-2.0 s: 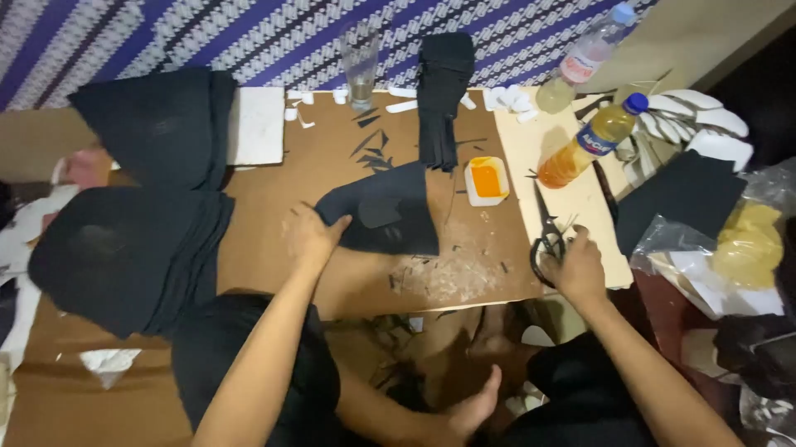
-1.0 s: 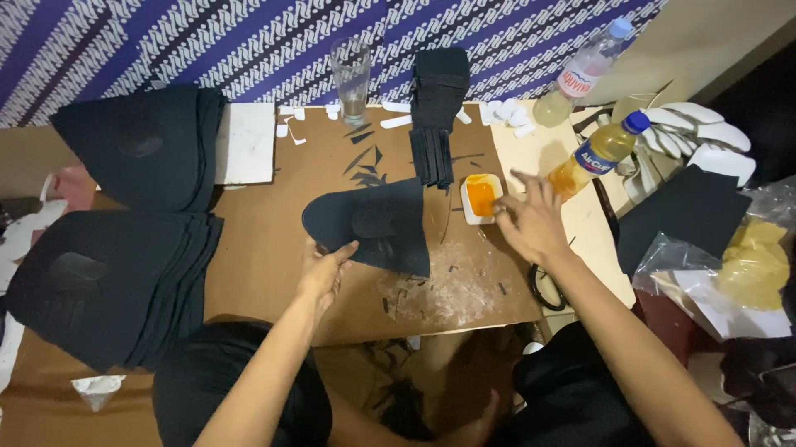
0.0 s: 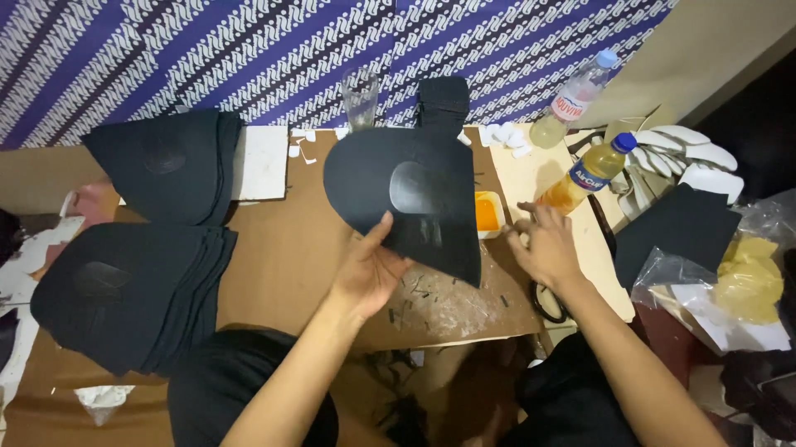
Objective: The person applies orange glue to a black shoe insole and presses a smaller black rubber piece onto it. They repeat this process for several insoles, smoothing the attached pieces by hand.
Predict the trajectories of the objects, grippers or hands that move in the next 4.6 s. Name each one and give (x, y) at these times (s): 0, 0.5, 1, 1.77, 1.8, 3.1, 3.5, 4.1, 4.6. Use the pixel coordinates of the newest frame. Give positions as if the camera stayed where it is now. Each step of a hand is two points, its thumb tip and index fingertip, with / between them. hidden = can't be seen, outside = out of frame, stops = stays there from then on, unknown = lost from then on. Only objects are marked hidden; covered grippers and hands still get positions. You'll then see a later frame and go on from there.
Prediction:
black fabric shoe piece with rubber patch: (408, 196) (415, 214) (424, 218) (426, 221) (426, 221) (425, 223) (425, 223) (425, 224) (416, 220)
left hand: (388, 209)/(397, 199) (411, 242)/(416, 220) (420, 253)/(426, 227) (420, 259)/(426, 233) (420, 260)/(426, 234) (417, 254)/(424, 226) (417, 255)/(425, 229) (420, 257)/(426, 231) (407, 239)/(411, 227)
right hand: (510, 235)/(514, 238) (456, 269)/(438, 255) (461, 272)/(438, 259) (460, 273)/(436, 258) (460, 273)/(436, 258) (457, 288)/(434, 268) (460, 288)/(435, 274) (457, 293)/(439, 280) (523, 258)/(518, 235)

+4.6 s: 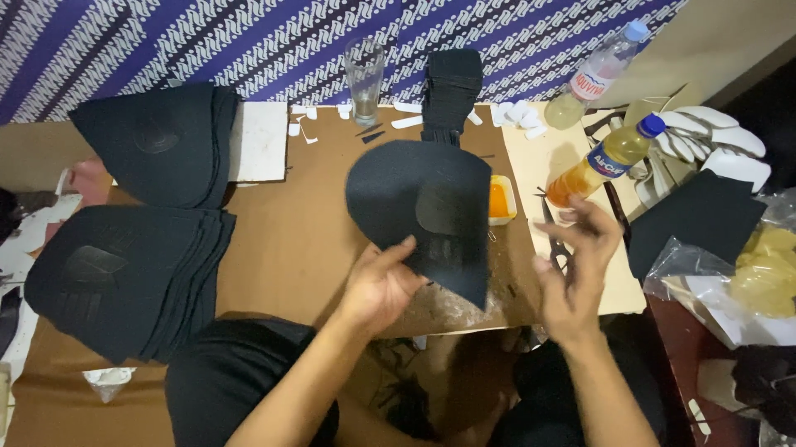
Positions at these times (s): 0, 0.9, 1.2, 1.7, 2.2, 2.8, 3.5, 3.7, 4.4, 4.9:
black fabric shoe piece with rubber patch: (424, 211) (378, 189) (377, 189) (392, 198) (418, 211) (418, 211) (414, 207) (414, 208) (410, 206) (407, 205)
left hand: (414, 232)/(418, 218) (348, 206)/(372, 189) (348, 207)/(372, 188) (366, 220)/(385, 197) (403, 235)/(420, 210) (408, 235)/(422, 209) (402, 234)/(416, 206) (404, 234)/(420, 209) stops
right hand: (540, 254)/(536, 229) (512, 206)/(506, 200) (510, 224)/(511, 221) (509, 228)/(519, 225) (465, 270)/(438, 248) (456, 272)/(428, 252) (453, 289)/(422, 264) (457, 290)/(427, 256) (454, 301)/(428, 260) (446, 297)/(421, 254)

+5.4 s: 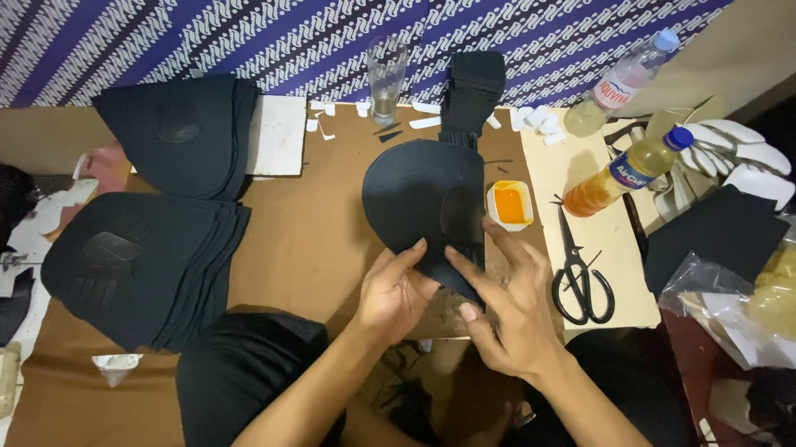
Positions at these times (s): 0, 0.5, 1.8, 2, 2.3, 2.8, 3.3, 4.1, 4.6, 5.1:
black fabric shoe piece with rubber patch: (427, 206) (425, 206) (456, 246) (441, 246) (392, 202) (390, 188) (372, 174) (408, 185) (425, 204) (410, 215)
left hand: (418, 243)/(435, 215) (418, 243)/(433, 218) (355, 204)/(382, 223) (404, 234)/(421, 216) (348, 199)/(381, 189) (361, 200)/(384, 183) (337, 197)/(361, 177) (379, 213)/(404, 191) (409, 255)/(437, 260) (406, 274)/(477, 285)
right hand: (468, 304)/(449, 253) (467, 308)/(440, 271) (542, 230)/(617, 178) (522, 220)/(586, 160) (540, 210)/(541, 196) (509, 223)/(506, 211) (521, 235)/(519, 227) (520, 234)/(527, 232) (475, 292)/(464, 247) (470, 311)/(459, 245)

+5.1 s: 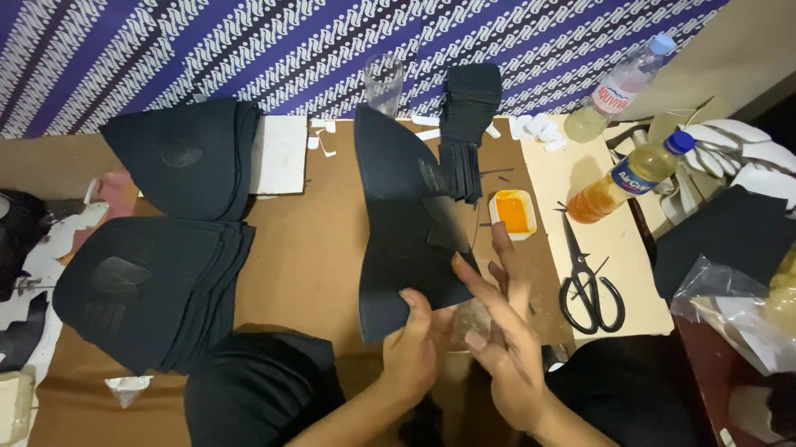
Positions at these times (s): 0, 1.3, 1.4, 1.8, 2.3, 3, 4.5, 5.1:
left hand: (408, 289)/(481, 299) (407, 304)/(461, 279) (408, 301)/(483, 288) (407, 300)/(458, 330) (405, 294)/(437, 312) (405, 304)/(484, 294) (394, 299)/(428, 257) (401, 304)/(450, 277)
right hand: (470, 329)/(458, 262) (458, 334)/(447, 269) (457, 336)/(446, 271) (450, 345)/(435, 281) (445, 351)/(427, 291) (457, 337)/(442, 274) (477, 325)/(444, 295) (464, 340)/(436, 304)

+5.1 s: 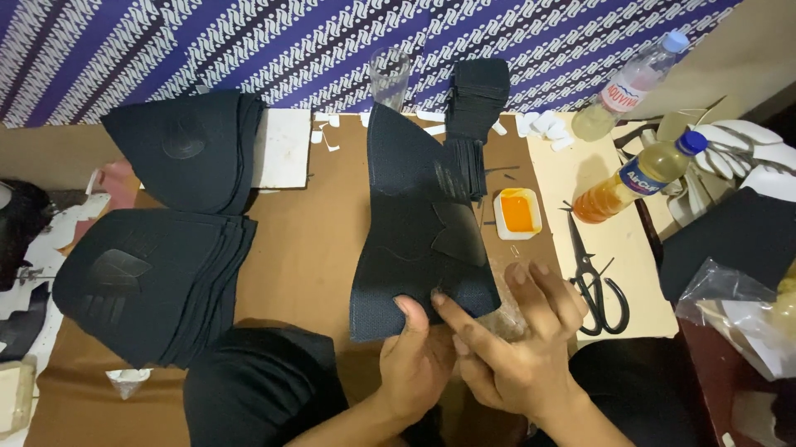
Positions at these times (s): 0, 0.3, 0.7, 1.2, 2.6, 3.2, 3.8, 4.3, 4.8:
black fabric shoe piece with rubber patch: (419, 231) (417, 229) (422, 225) (421, 227) (425, 221) (428, 229) (414, 222) (412, 223) (405, 221)
left hand: (403, 300)/(453, 274) (399, 296)/(483, 301) (386, 289)/(451, 265) (396, 299)/(485, 296) (395, 278)/(445, 248) (405, 257)/(415, 220) (404, 254)/(417, 215) (403, 258)/(417, 217) (397, 253)/(409, 209)
right hand: (467, 338)/(439, 302) (503, 355)/(484, 325) (534, 364)/(565, 335) (466, 343)/(438, 295) (494, 299)/(500, 300) (507, 286)/(508, 279) (476, 308)/(470, 256) (472, 308)/(467, 258) (473, 321)/(463, 271)

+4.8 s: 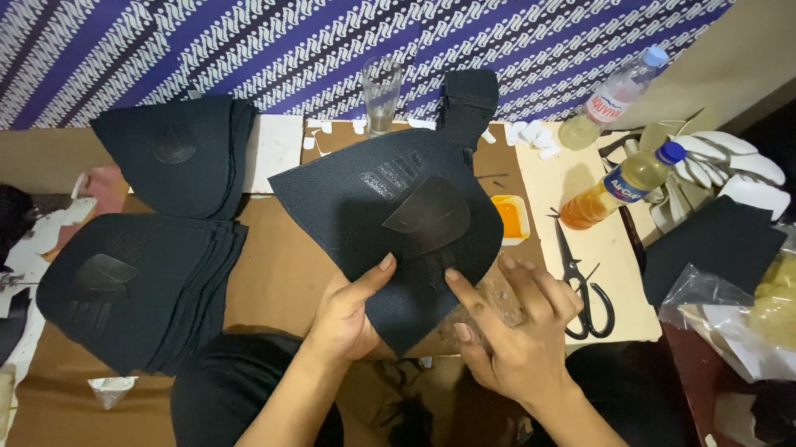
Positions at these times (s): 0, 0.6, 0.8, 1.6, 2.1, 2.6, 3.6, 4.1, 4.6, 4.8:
black fabric shoe piece with rubber patch: (397, 227) (402, 229) (401, 229) (404, 231) (364, 213) (379, 223) (403, 233) (422, 243) stops
left hand: (389, 259)/(400, 215) (387, 260)/(402, 226) (386, 259)/(402, 223) (384, 264)/(397, 230) (338, 244)/(349, 209) (340, 246)/(363, 222) (371, 262)/(391, 226) (382, 267)/(413, 244) stops
right hand: (464, 326)/(453, 276) (476, 325)/(455, 275) (478, 328)/(454, 281) (522, 360)/(496, 306) (523, 244)/(514, 223) (519, 240)/(510, 231) (507, 309)/(504, 290) (493, 303)/(469, 277) (494, 306)/(466, 281) (492, 310)/(463, 284)

